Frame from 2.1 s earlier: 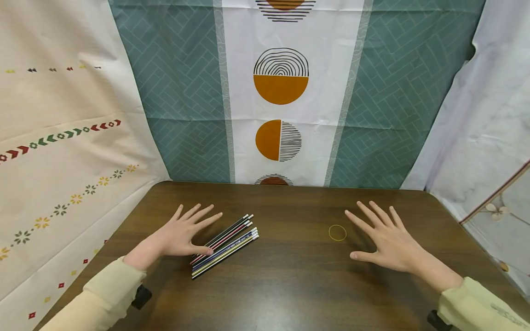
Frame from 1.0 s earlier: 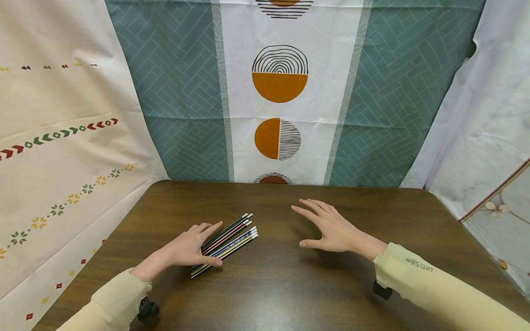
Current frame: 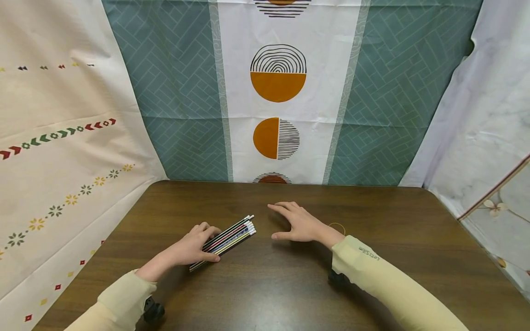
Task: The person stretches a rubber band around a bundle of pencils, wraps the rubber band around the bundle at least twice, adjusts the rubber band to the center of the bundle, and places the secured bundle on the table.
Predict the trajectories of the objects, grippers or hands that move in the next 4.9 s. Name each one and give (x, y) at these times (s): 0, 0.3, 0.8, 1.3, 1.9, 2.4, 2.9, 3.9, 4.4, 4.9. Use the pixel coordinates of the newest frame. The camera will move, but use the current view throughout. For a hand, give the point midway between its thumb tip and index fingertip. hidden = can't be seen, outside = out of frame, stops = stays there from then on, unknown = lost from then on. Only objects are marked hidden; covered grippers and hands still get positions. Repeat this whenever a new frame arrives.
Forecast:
bundle of pencils: (224, 242) (228, 240) (238, 239) (243, 238) (243, 238) (246, 238) stops
left hand: (218, 247) (221, 245) (229, 242) (236, 241) (226, 236) (231, 236) (233, 236) (236, 236) (238, 240) (238, 240)
right hand: (267, 221) (266, 224) (269, 232) (273, 237) (272, 235) (267, 237) (269, 235) (261, 232) (260, 236) (261, 239)

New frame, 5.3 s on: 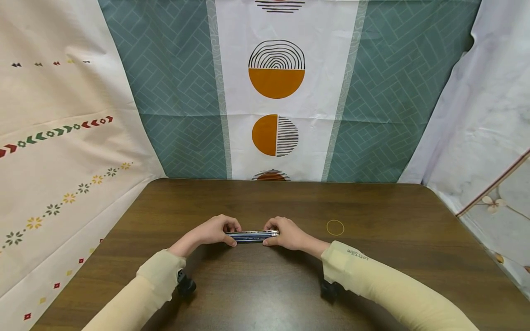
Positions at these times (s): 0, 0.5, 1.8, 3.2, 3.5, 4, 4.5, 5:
bundle of pencils: (249, 236) (250, 237) (250, 233) (260, 229) (265, 228) (272, 226) (274, 228) (275, 231)
left hand: (235, 240) (235, 241) (239, 244) (261, 243) (271, 237) (288, 227) (288, 230) (289, 234)
right hand: (262, 239) (262, 241) (265, 237) (277, 217) (282, 215) (295, 204) (298, 203) (298, 212)

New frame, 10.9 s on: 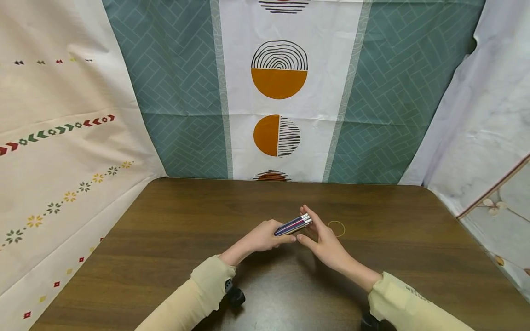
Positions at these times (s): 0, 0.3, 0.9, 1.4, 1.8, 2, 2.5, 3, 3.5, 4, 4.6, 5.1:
yellow rubber band: (336, 228) (336, 228) (336, 228) (336, 228) (335, 230) (336, 231) (333, 233) (335, 249) (322, 237) (315, 221) (302, 225) (295, 225)
right hand: (298, 221) (298, 222) (317, 220) (331, 237) (336, 237) (337, 236) (332, 236) (324, 246) (316, 234) (310, 220) (299, 226) (291, 226)

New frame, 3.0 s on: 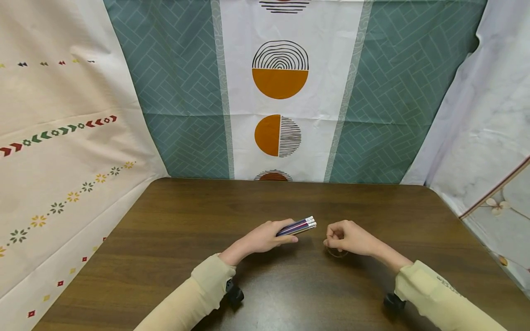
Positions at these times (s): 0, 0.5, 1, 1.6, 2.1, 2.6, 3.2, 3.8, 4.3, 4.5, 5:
bundle of pencils: (280, 234) (279, 233) (276, 231) (279, 233) (278, 231) (280, 225) (280, 213) (279, 210) (276, 212) (275, 210) (275, 219)
yellow rubber band: (336, 249) (323, 237) (316, 221) (303, 225) (295, 225) (296, 221) (299, 218) (296, 217) (296, 204) (294, 202) (293, 208)
left hand: (296, 236) (295, 236) (293, 233) (295, 239) (294, 236) (296, 228) (296, 214) (293, 209) (289, 207) (287, 206) (289, 220)
right hand: (325, 246) (317, 234) (311, 220) (300, 226) (292, 226) (296, 222) (296, 243) (288, 241) (295, 202) (297, 199) (299, 199)

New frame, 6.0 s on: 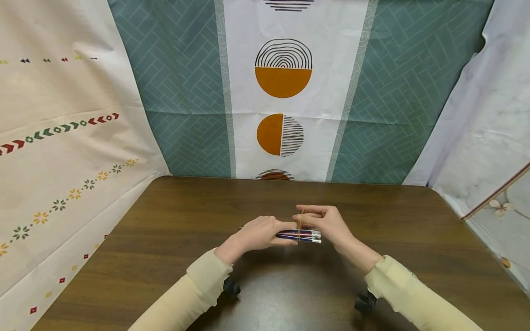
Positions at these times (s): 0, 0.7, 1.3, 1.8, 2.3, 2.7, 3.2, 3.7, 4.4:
bundle of pencils: (281, 234) (281, 229) (282, 215) (279, 218) (280, 219) (280, 220) (281, 224) (287, 223) (290, 222)
yellow rubber band: (300, 227) (298, 222) (305, 200) (301, 213) (302, 217) (299, 218) (301, 224) (308, 221) (311, 222)
left hand: (293, 243) (300, 231) (296, 211) (295, 222) (293, 229) (292, 231) (293, 235) (281, 237) (280, 229)
right hand: (294, 213) (299, 206) (303, 197) (298, 211) (297, 217) (300, 218) (304, 226) (311, 223) (313, 223)

